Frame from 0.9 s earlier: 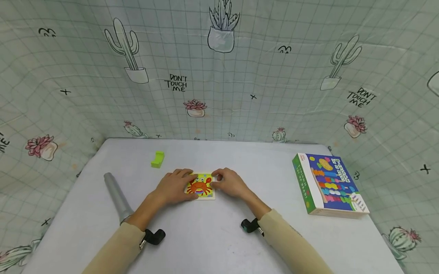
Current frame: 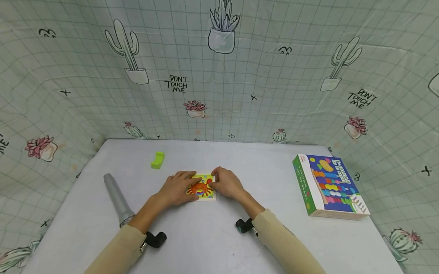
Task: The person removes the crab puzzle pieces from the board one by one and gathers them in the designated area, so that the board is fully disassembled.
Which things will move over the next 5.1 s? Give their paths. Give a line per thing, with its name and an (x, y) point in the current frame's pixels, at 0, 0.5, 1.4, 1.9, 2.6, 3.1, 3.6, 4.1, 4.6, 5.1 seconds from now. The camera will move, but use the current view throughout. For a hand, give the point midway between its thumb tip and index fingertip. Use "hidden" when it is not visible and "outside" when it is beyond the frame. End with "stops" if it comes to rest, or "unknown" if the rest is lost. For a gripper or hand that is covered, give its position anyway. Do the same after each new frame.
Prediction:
yellow puzzle piece with red crab claw: (209, 180) (209, 180) (209, 180) (210, 179) (210, 179) (210, 178) (219, 177) (248, 176) (253, 175) (253, 177)
right hand: (213, 179) (212, 179) (213, 179) (213, 177) (212, 177) (211, 175) (221, 173) (251, 172) (256, 171) (256, 172)

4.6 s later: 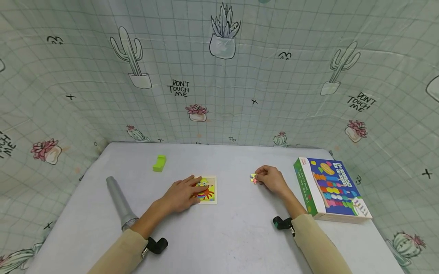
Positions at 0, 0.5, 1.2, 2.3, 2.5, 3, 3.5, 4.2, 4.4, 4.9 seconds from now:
right hand: (257, 174) (257, 175) (256, 176) (256, 176) (255, 176) (243, 174) (219, 180) (211, 183) stops

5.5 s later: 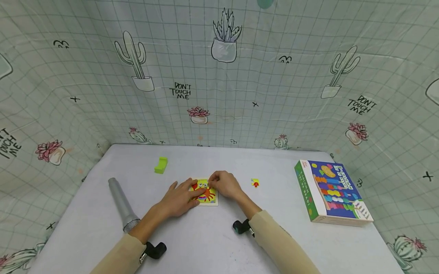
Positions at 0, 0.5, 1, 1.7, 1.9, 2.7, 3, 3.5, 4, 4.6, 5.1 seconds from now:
yellow puzzle piece with crab eyes: (203, 183) (204, 182) (226, 176) (244, 180) stops
right hand: (211, 182) (212, 181) (234, 175) (252, 178) (252, 179) (252, 179) (252, 179) (251, 179) (251, 179) (231, 179) (208, 185)

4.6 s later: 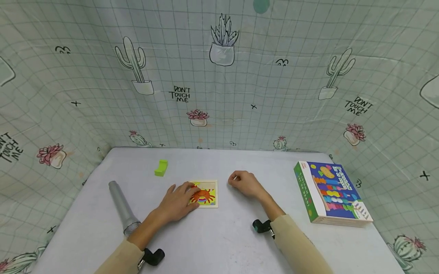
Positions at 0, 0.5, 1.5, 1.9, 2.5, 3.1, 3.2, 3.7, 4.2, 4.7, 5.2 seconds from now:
yellow puzzle piece with red crab claw: (196, 185) (196, 185) (195, 186) (195, 186) (195, 186) (219, 183) (223, 182) (233, 183) stops
right hand: (231, 181) (208, 187) (201, 186) (201, 183) (200, 181) (223, 177) (227, 178) (236, 179) stops

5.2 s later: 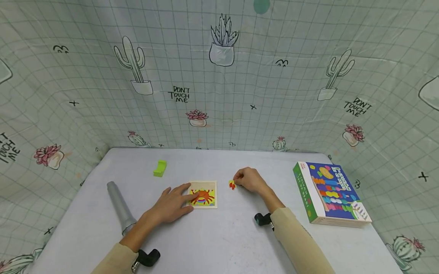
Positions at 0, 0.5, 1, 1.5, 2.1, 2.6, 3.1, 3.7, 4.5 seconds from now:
right hand: (236, 180) (236, 180) (229, 184) (215, 194) (214, 195) (214, 196) (214, 195) (214, 193) (223, 190)

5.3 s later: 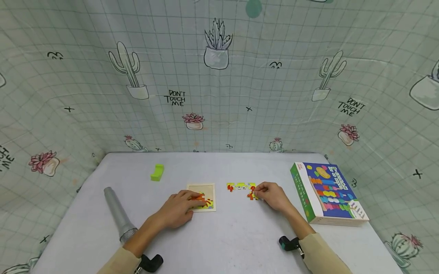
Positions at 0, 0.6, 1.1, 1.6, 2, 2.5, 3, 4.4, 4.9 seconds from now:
right hand: (256, 192) (256, 191) (256, 192) (257, 193) (257, 192) (257, 192) (257, 192) (206, 192) (204, 192)

